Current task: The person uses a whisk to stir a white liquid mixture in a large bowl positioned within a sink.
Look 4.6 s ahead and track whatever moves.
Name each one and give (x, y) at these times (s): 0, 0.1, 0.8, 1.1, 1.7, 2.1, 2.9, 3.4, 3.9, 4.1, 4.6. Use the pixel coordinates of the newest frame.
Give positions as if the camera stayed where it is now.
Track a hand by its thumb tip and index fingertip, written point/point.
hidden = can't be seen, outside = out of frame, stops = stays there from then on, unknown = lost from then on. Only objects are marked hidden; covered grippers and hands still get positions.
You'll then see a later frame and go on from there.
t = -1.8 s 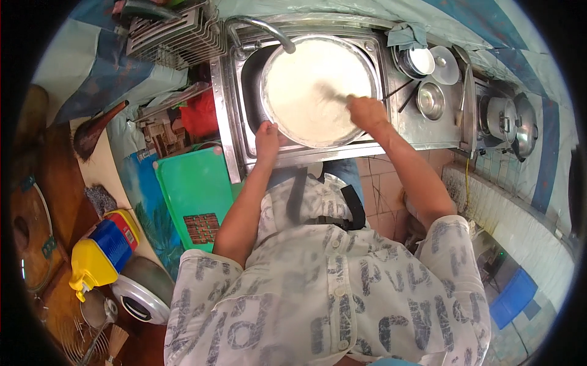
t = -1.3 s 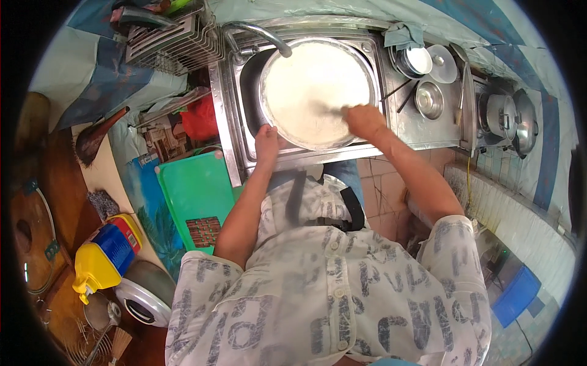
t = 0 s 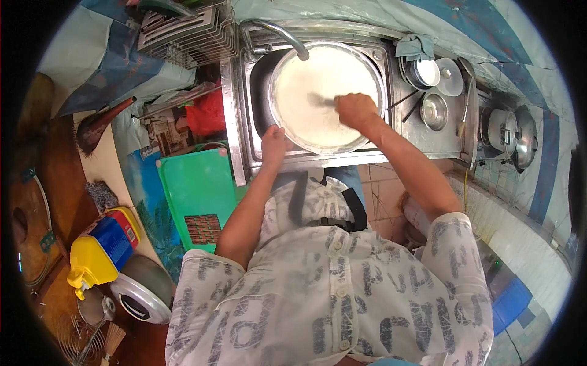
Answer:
metal wire whisk: (330, 102) (342, 90) (342, 82) (347, 97) (354, 121) (347, 101) (337, 120) (304, 106) (309, 91) (300, 110) (343, 101)
right hand: (349, 110)/(350, 109) (351, 104)/(351, 104) (354, 92)/(355, 92) (360, 106)/(360, 105) (369, 125)/(371, 122) (359, 118)/(362, 117) (351, 122)/(354, 119) (319, 116)/(320, 117) (326, 99)/(326, 100) (318, 123)/(318, 124) (362, 113)/(359, 111)

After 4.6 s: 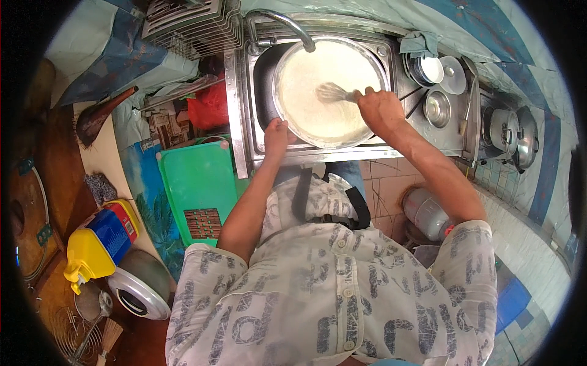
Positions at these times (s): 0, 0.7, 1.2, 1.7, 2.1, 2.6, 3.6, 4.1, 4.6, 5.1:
metal wire whisk: (347, 95) (331, 57) (383, 74) (379, 122) (349, 148) (330, 97) (352, 106) (336, 97) (352, 102) (349, 89)
right hand: (366, 108)/(362, 105) (344, 60)/(343, 57) (387, 74)/(397, 81) (388, 125)/(389, 130) (353, 145)/(346, 155) (340, 100)/(330, 107) (360, 108)/(360, 110) (352, 108)/(354, 106) (362, 106)/(363, 108) (359, 107)/(360, 103)

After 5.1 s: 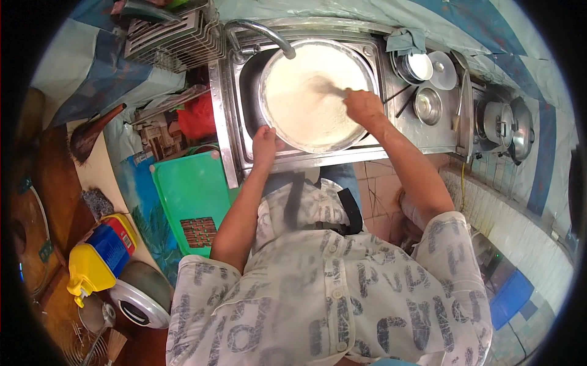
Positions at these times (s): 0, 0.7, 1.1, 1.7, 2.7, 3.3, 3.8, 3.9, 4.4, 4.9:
metal wire whisk: (337, 91) (342, 100) (339, 109) (341, 118) (330, 105) (334, 90) (355, 68) (360, 67) (369, 114) (325, 144)
right hand: (347, 109)/(348, 105) (348, 112)/(351, 106) (356, 114)/(358, 110) (354, 122)/(358, 118) (338, 113)/(344, 111) (343, 106)/(349, 106) (364, 78)/(370, 72) (369, 73)/(371, 64) (375, 121)/(382, 124) (325, 143)/(334, 156)

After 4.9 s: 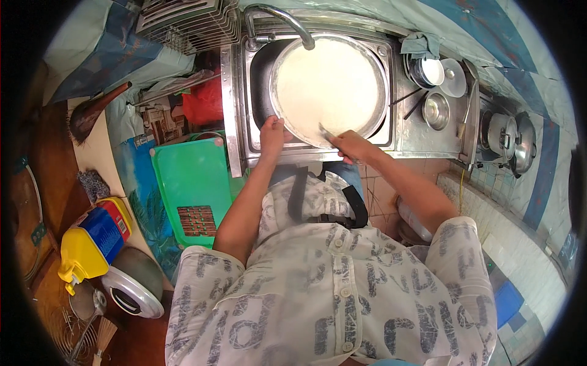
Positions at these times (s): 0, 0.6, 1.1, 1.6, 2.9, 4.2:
metal wire whisk: (331, 139) (329, 69) (379, 74) (378, 132) (359, 79) (340, 71)
right hand: (331, 139)/(340, 153) (337, 77)/(340, 77) (378, 74)/(393, 83) (374, 127)/(384, 145) (362, 78)/(356, 88) (349, 78)/(350, 79)

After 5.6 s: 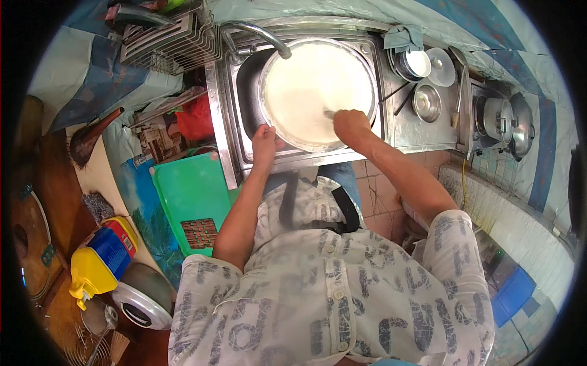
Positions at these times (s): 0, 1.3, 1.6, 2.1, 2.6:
metal wire whisk: (331, 114) (344, 96) (342, 89) (325, 123) (342, 89)
right hand: (342, 116)/(342, 114) (344, 108)/(352, 110) (343, 103)/(350, 104) (332, 122)/(340, 121) (344, 104)/(351, 105)

